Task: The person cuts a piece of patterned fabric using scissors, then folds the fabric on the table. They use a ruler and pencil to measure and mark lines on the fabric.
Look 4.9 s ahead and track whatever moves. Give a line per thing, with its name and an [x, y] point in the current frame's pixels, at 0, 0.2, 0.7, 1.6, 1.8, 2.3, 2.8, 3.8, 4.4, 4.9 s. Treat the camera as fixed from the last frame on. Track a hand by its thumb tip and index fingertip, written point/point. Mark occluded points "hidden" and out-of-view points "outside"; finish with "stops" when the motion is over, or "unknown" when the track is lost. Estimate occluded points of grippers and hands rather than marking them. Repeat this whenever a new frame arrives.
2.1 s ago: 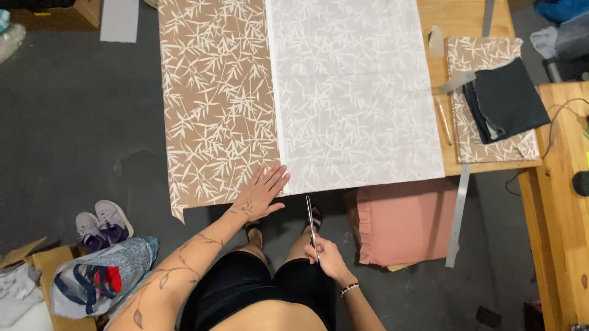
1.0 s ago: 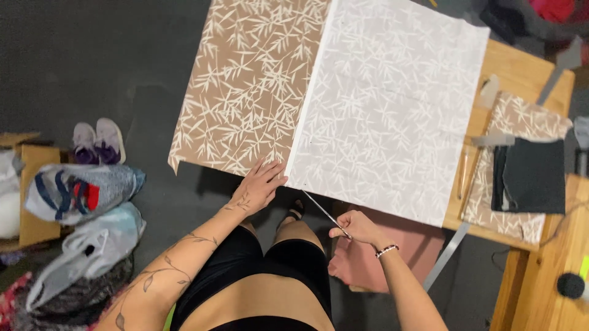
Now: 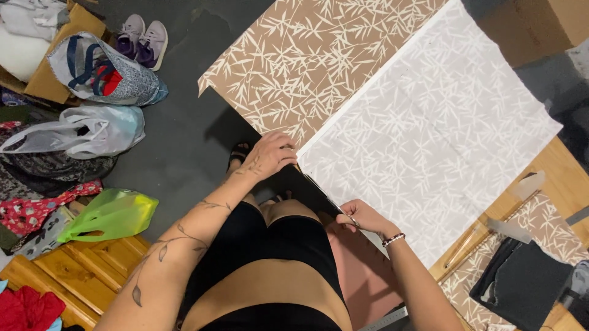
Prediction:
left hand: [296, 161]/[293, 160] [304, 151]/[296, 152] [289, 163]/[286, 163] [300, 176]/[296, 175] [302, 176]/[297, 176] [301, 178]/[296, 176] [302, 180]/[298, 177] [305, 169]/[303, 173] [302, 178]/[298, 178] [300, 173]/[298, 173]
right hand: [330, 222]/[349, 227] [337, 213]/[352, 223] [333, 219]/[349, 230] [326, 219]/[346, 223] [326, 218]/[348, 221] [325, 220]/[347, 221] [323, 219]/[344, 221] [325, 221]/[345, 225] [322, 216]/[342, 223] [320, 214]/[340, 219]

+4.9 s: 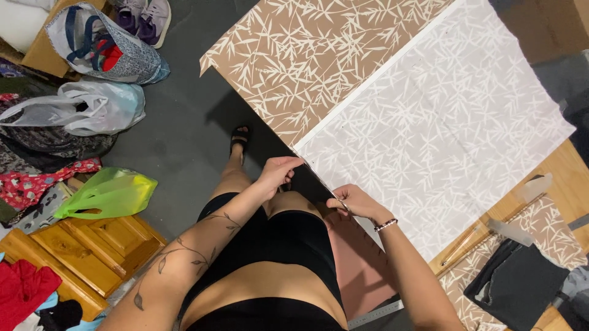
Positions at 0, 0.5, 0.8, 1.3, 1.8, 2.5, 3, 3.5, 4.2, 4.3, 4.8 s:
metal scissors: [330, 191] [329, 188] [329, 187] [329, 189] [333, 192] [326, 183] [324, 183] [317, 187] [276, 184] [271, 183] [274, 172]
pale leaf-patterned fabric piece: [435, 123] [434, 121] [435, 120] [437, 120] [441, 117] [442, 114] [439, 113] [449, 126] stops
left hand: [303, 161]/[301, 162] [303, 161]/[301, 161] [304, 161]/[302, 161] [302, 162]/[300, 163] [302, 157]/[297, 163] [300, 161]/[298, 160] [299, 163]/[298, 162] [286, 161]/[284, 161] [301, 155]/[295, 154] [310, 151]/[303, 154] [285, 138]/[293, 135]
right hand: [320, 205]/[341, 211] [318, 202]/[341, 208] [319, 201]/[341, 206] [320, 204]/[343, 206] [327, 213]/[349, 217] [316, 198]/[339, 202] [316, 199]/[339, 201] [305, 203]/[322, 219] [258, 186]/[254, 195] [252, 184]/[249, 193] [254, 171]/[250, 191]

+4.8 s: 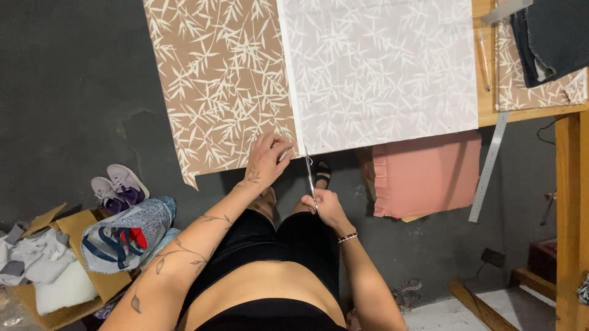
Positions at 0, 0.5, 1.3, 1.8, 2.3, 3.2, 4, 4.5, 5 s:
metal scissors: [311, 180] [311, 181] [311, 182] [312, 181] [310, 180] [309, 174] [308, 171] [307, 163] [307, 162]
left hand: [290, 155]/[291, 147] [286, 155]/[290, 148] [298, 159]/[299, 147] [301, 157]/[301, 151] [301, 156]/[301, 156] stops
right hand: [300, 196]/[313, 209] [299, 194]/[314, 210] [297, 195]/[314, 210] [298, 195]/[317, 209] [298, 192]/[315, 206] [296, 185]/[313, 200] [294, 181]/[308, 196] [294, 173]/[307, 189] [293, 173]/[309, 189]

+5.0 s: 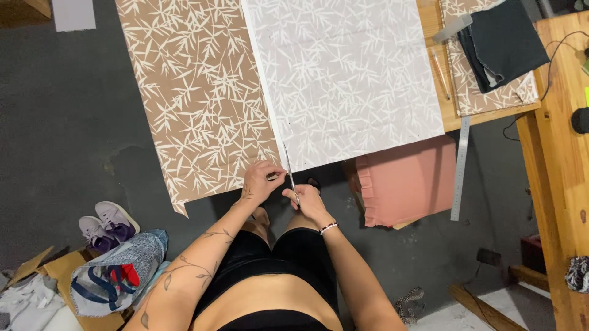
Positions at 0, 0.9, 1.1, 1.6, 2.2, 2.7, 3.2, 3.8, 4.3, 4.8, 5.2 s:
metal scissors: [292, 178] [290, 172] [288, 170] [287, 163] [286, 154] [284, 143] [283, 135] [280, 126] [279, 117] [278, 112] [276, 106]
right hand: [279, 190]/[295, 205] [277, 181]/[294, 198] [276, 182]/[293, 197] [275, 175]/[292, 192] [275, 162]/[286, 182] [273, 153]/[285, 173] [270, 144]/[284, 165] [267, 134]/[282, 156] [264, 127]/[280, 149] [263, 122]/[281, 144] [261, 117]/[278, 138]

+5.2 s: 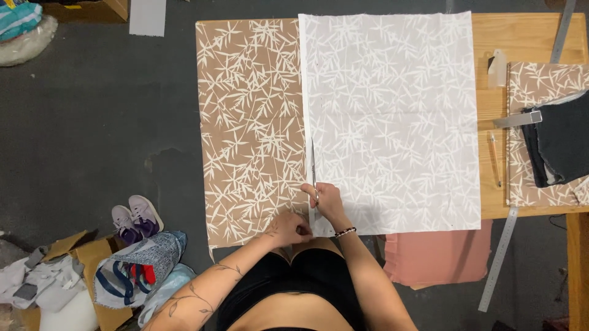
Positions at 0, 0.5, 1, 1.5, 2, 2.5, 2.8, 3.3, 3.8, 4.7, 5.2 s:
metal scissors: [315, 174] [314, 165] [312, 159] [313, 157] [313, 146] [312, 147] [312, 140] [313, 137] [311, 127] [310, 117] [310, 105]
left hand: [317, 238]/[310, 233] [276, 146]/[266, 124] [284, 140]/[274, 119] [284, 140]/[273, 118] [283, 141]/[271, 118] [285, 130]/[273, 108] [274, 106]/[261, 83] stops
right hand: [298, 183]/[311, 204] [300, 170]/[309, 193] [298, 166]/[308, 190] [298, 165]/[310, 188] [300, 153]/[310, 177] [297, 155]/[312, 177] [299, 146]/[311, 171] [298, 144]/[310, 166] [297, 132]/[309, 156] [295, 123]/[308, 147] [297, 111]/[305, 136]

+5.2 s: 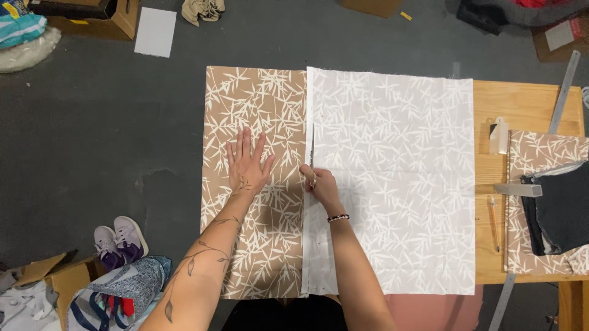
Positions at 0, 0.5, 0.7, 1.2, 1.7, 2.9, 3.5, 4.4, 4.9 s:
metal scissors: [312, 159] [312, 153] [312, 149] [311, 149] [314, 152] [473, 239] [502, 221] hidden hidden
pale leaf-patterned fabric piece: [392, 179] [392, 179] [392, 179] [392, 179] [392, 179] [388, 181] [387, 178] [381, 135] [381, 130]
left hand: [275, 155]/[264, 133] [275, 155]/[264, 133] [275, 155]/[264, 134] [274, 155]/[263, 134] [274, 156]/[264, 134] [325, 267]/[329, 259] [342, 263]/[338, 259] [320, 138]/[311, 138] [317, 136]/[308, 139]
right hand: [299, 163]/[305, 188] [299, 157]/[305, 182] [300, 152]/[305, 178] [297, 154]/[307, 178] [301, 154]/[309, 181] [469, 259]/[470, 257] [477, 245]/[486, 234] [469, 132]/[470, 129] [467, 166]/[457, 170]

